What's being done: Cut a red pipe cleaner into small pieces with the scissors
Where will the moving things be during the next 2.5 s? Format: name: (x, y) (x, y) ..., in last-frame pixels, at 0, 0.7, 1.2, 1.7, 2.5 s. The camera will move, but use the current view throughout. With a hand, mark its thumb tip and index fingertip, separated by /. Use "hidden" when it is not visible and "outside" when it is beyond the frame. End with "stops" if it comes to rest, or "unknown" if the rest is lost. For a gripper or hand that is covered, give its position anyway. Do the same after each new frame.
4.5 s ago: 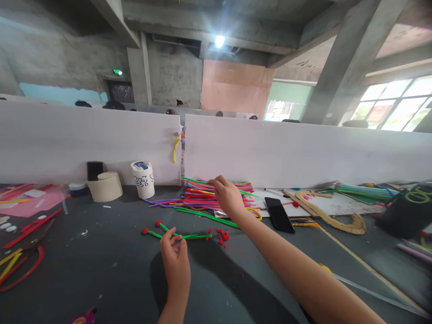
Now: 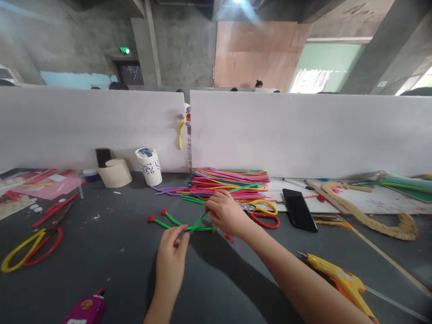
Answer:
long green pipe cleaner: (217, 200) (300, 236) (292, 255) (308, 290) (316, 301)
right hand: (212, 210)/(207, 212) (237, 254)/(234, 256) (240, 264)/(234, 262) (241, 268)/(237, 271) (236, 266)/(239, 274)

